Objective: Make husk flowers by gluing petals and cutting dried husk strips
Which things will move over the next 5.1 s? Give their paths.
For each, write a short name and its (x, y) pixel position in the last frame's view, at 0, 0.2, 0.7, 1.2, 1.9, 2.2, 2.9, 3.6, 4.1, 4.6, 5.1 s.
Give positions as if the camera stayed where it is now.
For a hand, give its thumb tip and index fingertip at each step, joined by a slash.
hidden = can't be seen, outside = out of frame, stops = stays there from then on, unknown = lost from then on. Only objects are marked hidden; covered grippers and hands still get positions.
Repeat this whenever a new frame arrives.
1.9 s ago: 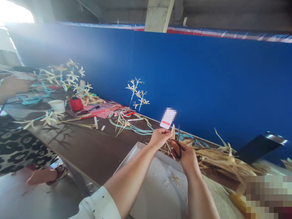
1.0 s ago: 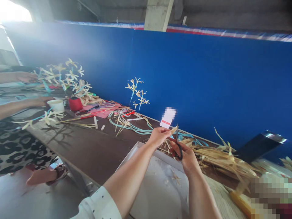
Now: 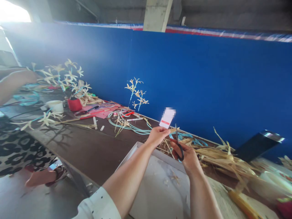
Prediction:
small dried husk piece: (173, 131) (172, 129) (171, 129) (172, 130) (172, 131) (173, 132) (168, 126) (170, 127) stops
right hand: (173, 144)/(170, 140) (172, 145)/(170, 140) (171, 145)/(169, 140) (171, 145)/(170, 140) (173, 145)/(170, 141) (172, 145)/(170, 140) (168, 146)/(165, 141) stops

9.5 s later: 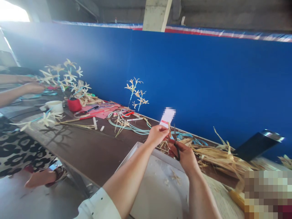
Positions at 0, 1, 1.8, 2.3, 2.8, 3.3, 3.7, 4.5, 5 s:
black-handled scissors: (176, 142) (185, 141) (186, 140) (185, 140) (183, 140) (170, 144) stops
small dried husk piece: (169, 129) (173, 131) (174, 135) (175, 134) (172, 129) (165, 126) stops
left hand: (169, 131)/(169, 132) (172, 136)/(172, 137) (173, 138)/(174, 137) (176, 138)/(175, 138) (172, 134)/(172, 134) (165, 126)/(166, 127) (167, 127)/(167, 128) stops
right hand: (170, 145)/(169, 139) (175, 142)/(178, 135) (176, 142)/(178, 134) (176, 142)/(178, 135) (174, 143)/(174, 136) (165, 146)/(164, 140) stops

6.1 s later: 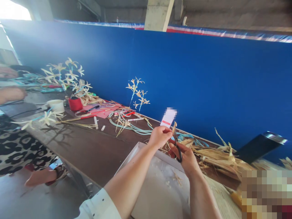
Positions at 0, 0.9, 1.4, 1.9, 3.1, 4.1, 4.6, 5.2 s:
black-handled scissors: (176, 143) (179, 142) (179, 143) (179, 143) (179, 143) (196, 141) stops
small dried husk piece: (174, 128) (177, 132) (176, 132) (176, 133) (173, 130) (178, 140) (178, 138) (178, 136)
left hand: (172, 133)/(172, 133) (173, 135)/(174, 136) (173, 135)/(174, 135) (173, 137)/(174, 136) (171, 129)/(170, 130) (179, 136)/(176, 140) (177, 132)/(176, 135) (180, 134)/(179, 137)
right hand: (171, 146)/(169, 140) (175, 145)/(172, 140) (173, 145)/(172, 140) (174, 145)/(172, 140) (174, 146)/(172, 140) (185, 141)/(187, 135) (183, 141)/(185, 135) (183, 140)/(185, 135)

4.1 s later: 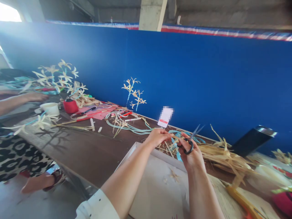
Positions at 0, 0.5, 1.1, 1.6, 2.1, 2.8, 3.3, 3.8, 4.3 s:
black-handled scissors: (191, 138) (189, 137) (189, 138) (187, 138) (170, 142) stops
small dried husk piece: (174, 138) (174, 135) (175, 134) (173, 131) (166, 126) stops
left hand: (175, 134)/(172, 138) (173, 130)/(172, 133) (176, 132)/(175, 134) (175, 132)/(174, 135) (166, 125)/(165, 127) (167, 126)/(167, 127) stops
right hand: (181, 139)/(183, 133) (179, 138)/(181, 133) (179, 138)/(181, 133) (178, 138)/(179, 133) (167, 144)/(163, 139) stops

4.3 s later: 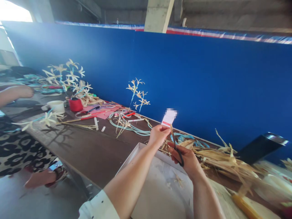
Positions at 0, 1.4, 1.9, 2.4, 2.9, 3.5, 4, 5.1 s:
black-handled scissors: (175, 145) (175, 146) (176, 145) (176, 145) (177, 145) (177, 145) (178, 145) (181, 143)
right hand: (170, 149)/(167, 144) (169, 148)/(168, 143) (172, 146)/(169, 142) (171, 146)/(169, 142) (171, 147)/(169, 143) (172, 147)/(170, 143) (173, 148)/(171, 143) (175, 146)/(173, 141)

